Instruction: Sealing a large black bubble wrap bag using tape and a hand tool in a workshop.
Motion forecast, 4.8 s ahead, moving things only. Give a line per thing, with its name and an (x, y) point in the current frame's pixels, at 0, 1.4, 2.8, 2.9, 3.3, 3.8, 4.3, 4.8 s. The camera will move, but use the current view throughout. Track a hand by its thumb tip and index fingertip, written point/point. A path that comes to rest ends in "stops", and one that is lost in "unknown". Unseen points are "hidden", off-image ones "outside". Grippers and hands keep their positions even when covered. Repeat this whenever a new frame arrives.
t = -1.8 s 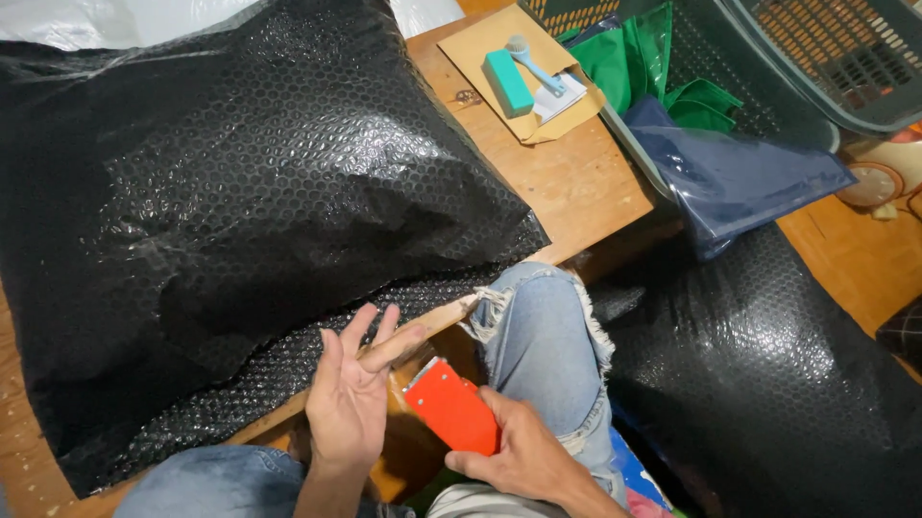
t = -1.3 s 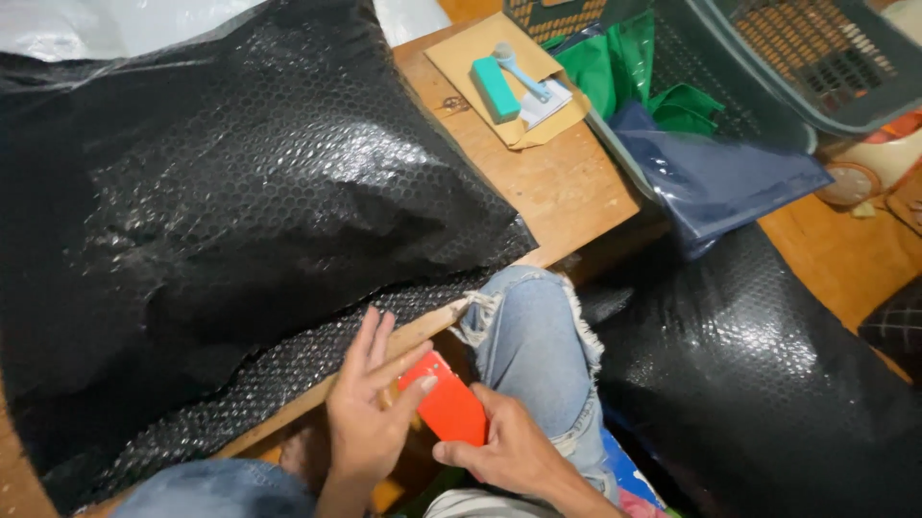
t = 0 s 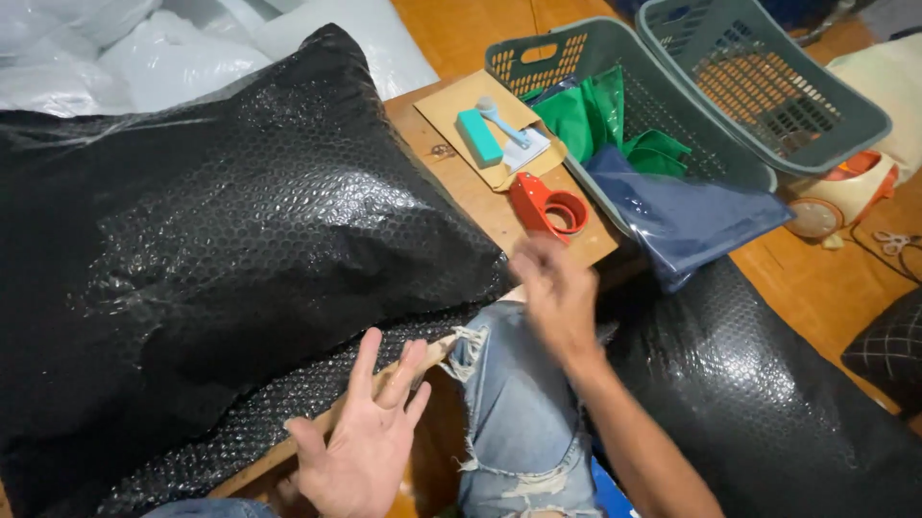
red tape dispenser: (545, 209) (545, 209) (546, 202) (546, 203) (535, 312) (442, 437) (431, 457) (431, 463)
strip of clear tape: (411, 360) (587, 347) (557, 315) (557, 315) hidden hidden hidden hidden
left hand: (292, 417)/(373, 331) (480, 467)/(412, 354) (453, 407)/(411, 360) (446, 401)/(407, 356) (348, 387)/(392, 343) (334, 398)/(362, 350) (387, 388)/(371, 370) (386, 392)/(355, 362)
right hand: (509, 264)/(509, 256) (599, 355)/(619, 349) (535, 227)/(558, 217) (535, 223)/(548, 212) (550, 321)/(543, 327) (463, 449)/(455, 440) (449, 479)/(444, 464) (451, 483)/(443, 467)

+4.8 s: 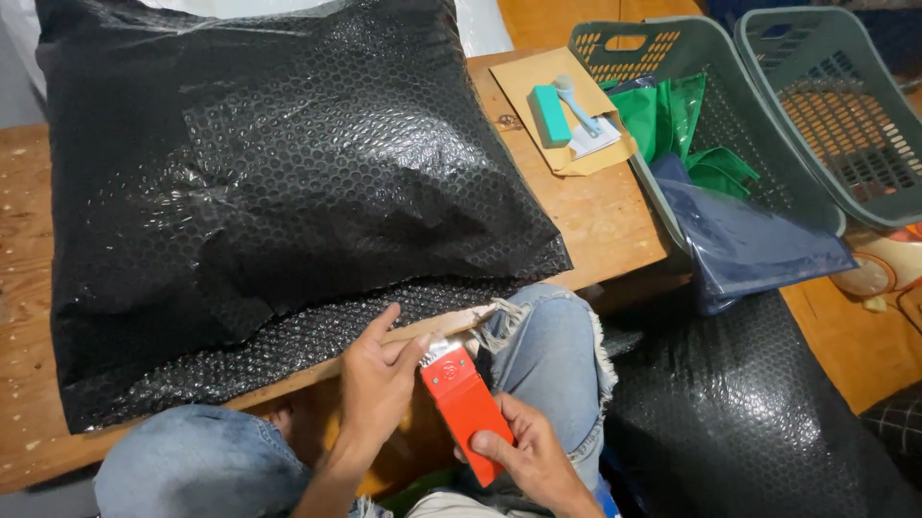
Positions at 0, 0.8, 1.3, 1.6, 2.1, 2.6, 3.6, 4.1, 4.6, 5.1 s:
left hand: (427, 335)/(398, 302) (379, 310)/(411, 324) (425, 329)/(406, 309) (436, 339)/(409, 314) (425, 336)/(404, 313) (425, 337)/(404, 312) (423, 334)/(404, 308) (369, 305)/(432, 322) (373, 306)/(439, 326) (379, 318)/(430, 314)
right hand: (475, 435)/(465, 419) (487, 421)/(476, 408) (479, 429)/(470, 415) (476, 433)/(467, 418) (445, 448)/(460, 424) (445, 462)/(450, 425) (448, 462)/(459, 435) (443, 455)/(458, 432) (444, 446)/(460, 428) (443, 440)/(460, 421)

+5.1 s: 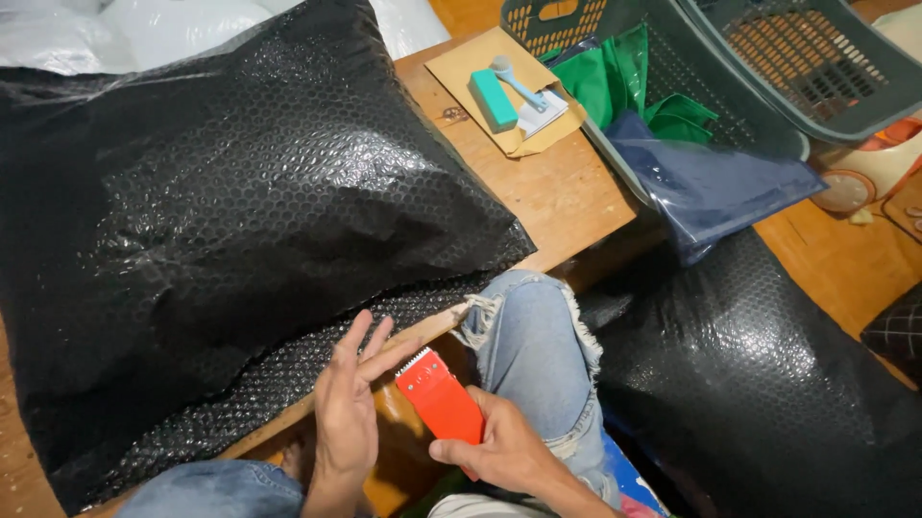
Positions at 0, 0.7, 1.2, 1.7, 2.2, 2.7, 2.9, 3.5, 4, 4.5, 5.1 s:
red tape dispenser: (439, 403) (441, 410) (444, 411) (444, 398) (493, 354) (563, 161) (556, 163) (558, 175) stops
strip of clear tape: hidden hidden hidden (416, 358) (419, 341) (422, 321) (422, 320) (431, 332) (448, 348) (543, 352) (607, 245)
left hand: (335, 347)/(393, 329) (314, 339)/(376, 312) (315, 339)/(398, 335) (421, 371)/(370, 310) (428, 387)/(367, 316) (322, 374)/(386, 297) (312, 370)/(385, 296) (330, 388)/(388, 300) (384, 443)/(384, 308) (428, 436)/(363, 313) (439, 378)/(384, 303)
right hand: (431, 450)/(446, 427) (433, 458)/(448, 432) (438, 460)/(449, 433) (432, 447)/(445, 425) (480, 390)/(488, 356) (548, 179)/(571, 180) (532, 180)/(567, 171) (441, 334)/(447, 316) (452, 346)/(467, 336) (549, 336)/(572, 327) (630, 235)/(644, 245)

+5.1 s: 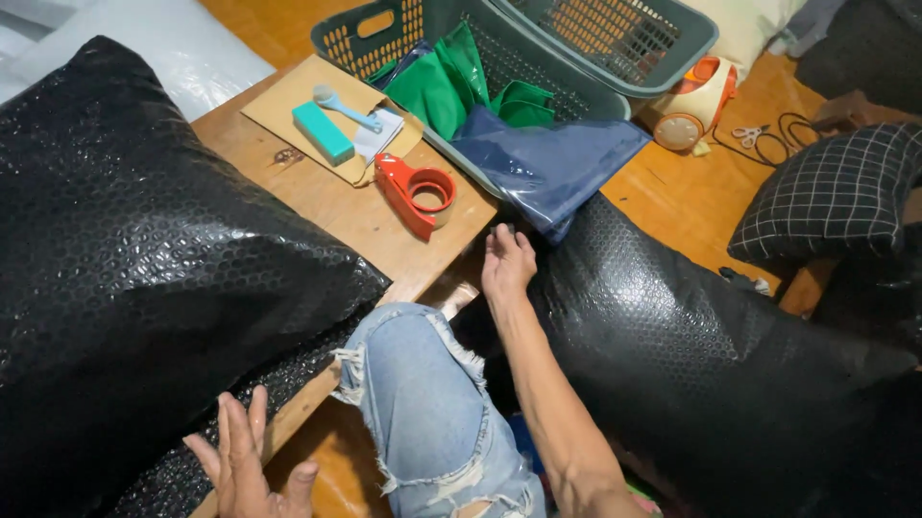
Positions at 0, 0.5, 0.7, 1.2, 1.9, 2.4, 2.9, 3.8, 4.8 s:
large black bubble wrap bag: (101, 288) (101, 288) (101, 288) (101, 288) (116, 307) (104, 319) (96, 324) stops
left hand: (309, 458)/(227, 397) (306, 449)/(240, 399) (292, 445)/(222, 414) (42, 478)/(18, 459) (115, 476)/(109, 453) (163, 405)/(175, 393) (188, 364)/(206, 354) (190, 387)/(215, 360) (201, 355)/(232, 328)
right hand: (502, 228)/(522, 231) (492, 219)/(512, 229) (504, 234)/(517, 242) (247, 322)/(233, 318) (172, 394)/(171, 388) (191, 391)/(197, 384) (239, 349)/(245, 347) (262, 388)/(268, 386) (234, 414)/(231, 377)

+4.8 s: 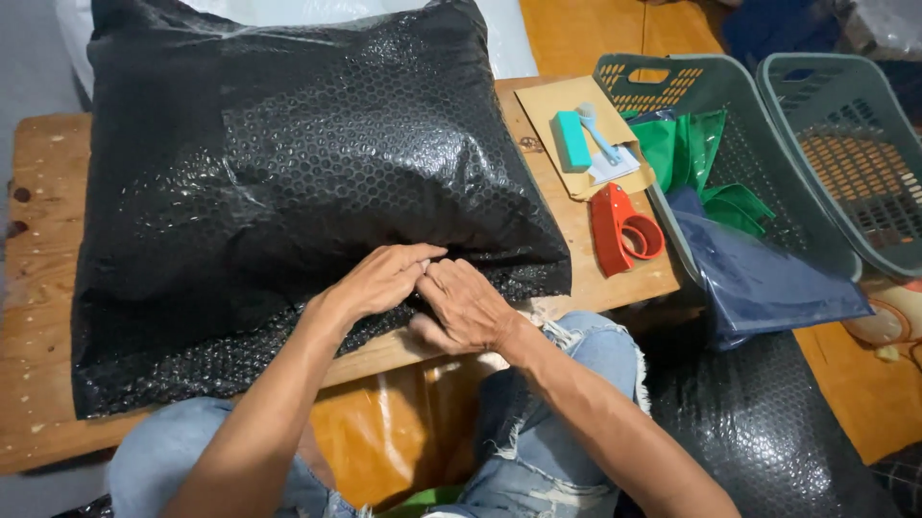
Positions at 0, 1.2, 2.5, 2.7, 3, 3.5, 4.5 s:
left hand: (422, 262)/(444, 255) (395, 260)/(409, 232) (410, 253)/(399, 250) (408, 251)/(397, 249) (412, 256)/(403, 239) (409, 255)/(398, 252) (402, 250)/(390, 257)
right hand: (414, 322)/(423, 292) (431, 294)/(424, 283) (418, 240)/(432, 250) (417, 235)/(431, 246) (418, 246)/(429, 254) (414, 241)/(425, 248) (413, 235)/(430, 238)

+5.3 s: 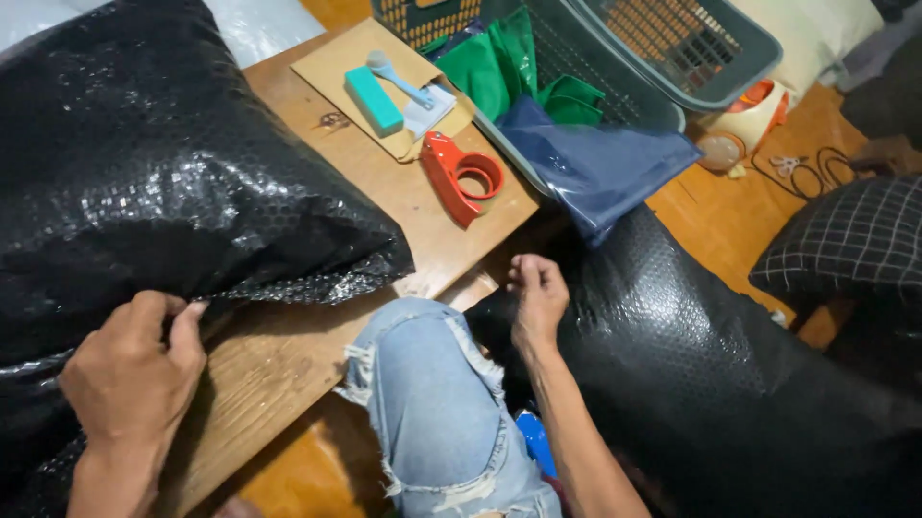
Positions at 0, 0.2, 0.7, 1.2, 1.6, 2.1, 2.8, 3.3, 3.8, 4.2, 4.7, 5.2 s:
large black bubble wrap bag: (101, 209) (110, 199) (106, 204) outside outside outside outside outside (2, 322) (2, 318) (10, 311) (15, 310)
strip of clear tape: (475, 288) (470, 291) (465, 293) (401, 329) (198, 322) (183, 306) (172, 303) hidden hidden hidden hidden hidden
left hand: (189, 306)/(174, 317) (187, 304)/(170, 320) (190, 302)/(171, 318) (201, 314)/(184, 305) (193, 316)/(178, 304) (163, 329)/(150, 299) (160, 334)/(155, 302) (192, 332)/(157, 304) (198, 327)/(166, 303) (202, 327)/(183, 301) (199, 316)/(171, 301) (202, 310)/(178, 299)
right hand: (523, 259)/(516, 263) (499, 272)/(500, 269) (483, 271)/(498, 264) (410, 313)/(437, 269) (233, 357)/(174, 334) (211, 312)/(148, 278) (192, 314)/(132, 289) (188, 319)/(133, 295) (215, 301)/(189, 285) (201, 299)/(198, 299) (208, 293)/(206, 280) (210, 291)/(205, 275)

